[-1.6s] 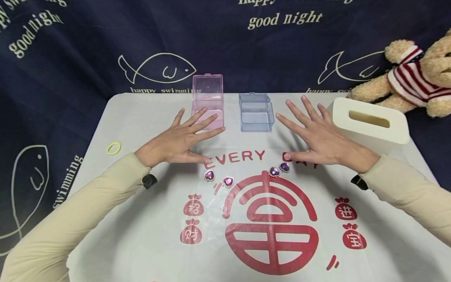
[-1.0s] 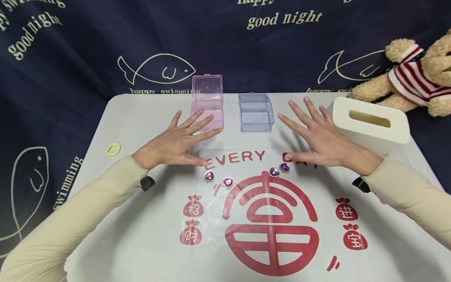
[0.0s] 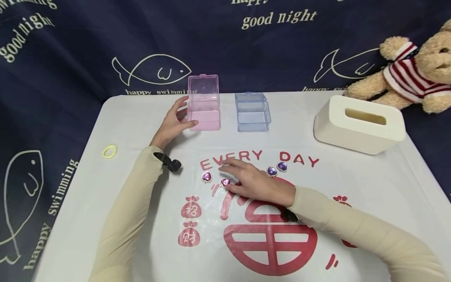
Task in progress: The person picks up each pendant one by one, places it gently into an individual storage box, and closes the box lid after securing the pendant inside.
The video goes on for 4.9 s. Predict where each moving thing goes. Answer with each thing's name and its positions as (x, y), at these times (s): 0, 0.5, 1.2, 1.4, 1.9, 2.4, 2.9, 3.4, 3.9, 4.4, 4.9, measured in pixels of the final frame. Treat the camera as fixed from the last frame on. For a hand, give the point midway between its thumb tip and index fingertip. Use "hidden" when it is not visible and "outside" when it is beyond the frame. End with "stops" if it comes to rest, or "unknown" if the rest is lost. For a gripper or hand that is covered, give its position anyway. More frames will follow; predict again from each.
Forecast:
pink heart pendant: (226, 183) (225, 184) (217, 132) (212, 112) (199, 105) (198, 116) stops
pink heart pendant: (206, 177) (206, 177) (206, 177) (206, 177) (206, 177) (206, 177) (206, 177) (206, 177) (206, 177) (207, 176) (205, 165)
right hand: (227, 179) (229, 187) (219, 135) (215, 115) (202, 107) (203, 117) (204, 113) (206, 154) (207, 180) (208, 181) (206, 168)

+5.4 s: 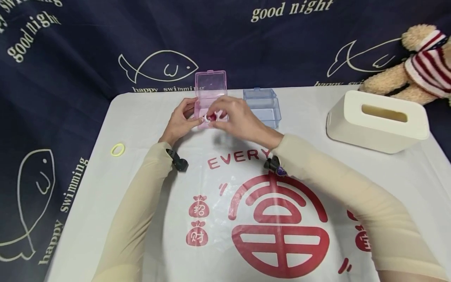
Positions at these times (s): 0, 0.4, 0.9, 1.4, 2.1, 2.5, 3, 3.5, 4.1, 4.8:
pink heart pendant: (212, 118) (214, 103) (212, 109) (215, 113) stops
purple heart pendant: (281, 172) (281, 172) (281, 172) (281, 172) (281, 172) (281, 172) (281, 172) (281, 172) (282, 171) (289, 134)
left hand: (205, 109) (205, 109) (205, 109) (204, 110) (204, 110) (201, 104) (252, 102) (263, 109) stops
right hand: (213, 120) (215, 106) (216, 111) (219, 113) (219, 113) (220, 113) (277, 154) (286, 174) (285, 175) (288, 136)

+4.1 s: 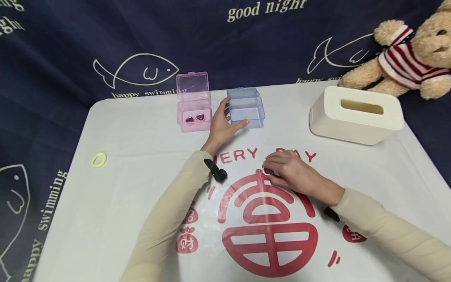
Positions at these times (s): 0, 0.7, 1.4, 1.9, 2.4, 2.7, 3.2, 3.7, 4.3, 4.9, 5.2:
purple heart pendant: (268, 170) (270, 133) (250, 104) (241, 107) (238, 112) (238, 115) stops
purple heart pendant: (278, 164) (278, 164) (278, 164) (278, 164) (278, 164) (278, 164) (278, 164) (278, 164) (277, 164) (278, 154) (272, 126)
right hand: (270, 174) (270, 134) (253, 105) (244, 110) (243, 114) (243, 114) (250, 111) (276, 135) (281, 167) (280, 156) (275, 128)

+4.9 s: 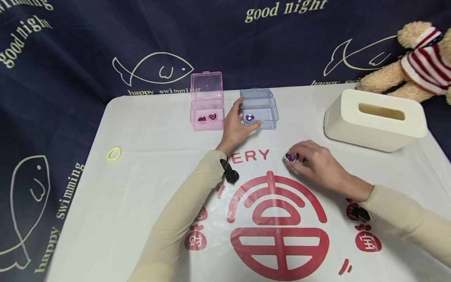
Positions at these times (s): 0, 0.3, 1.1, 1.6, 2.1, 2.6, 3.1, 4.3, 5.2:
purple heart pendant: (291, 157) (286, 128) (263, 107) (261, 113) (263, 115) stops
right hand: (294, 159) (289, 130) (265, 108) (266, 114) (267, 117) (270, 96) (278, 88) (273, 95) (269, 106)

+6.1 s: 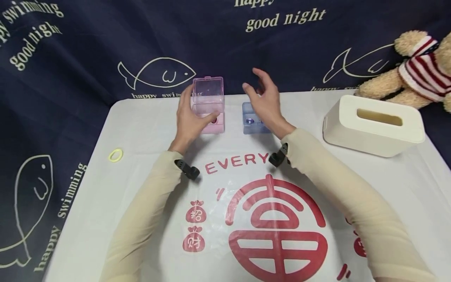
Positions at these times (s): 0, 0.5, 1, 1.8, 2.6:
translucent pink lidded box: (209, 107) (208, 107) (208, 107) (207, 113) (207, 117)
left hand: (211, 98) (202, 111) (204, 112) (203, 112) (199, 109)
right hand: (253, 77) (226, 87) (225, 82) (217, 97) (218, 117)

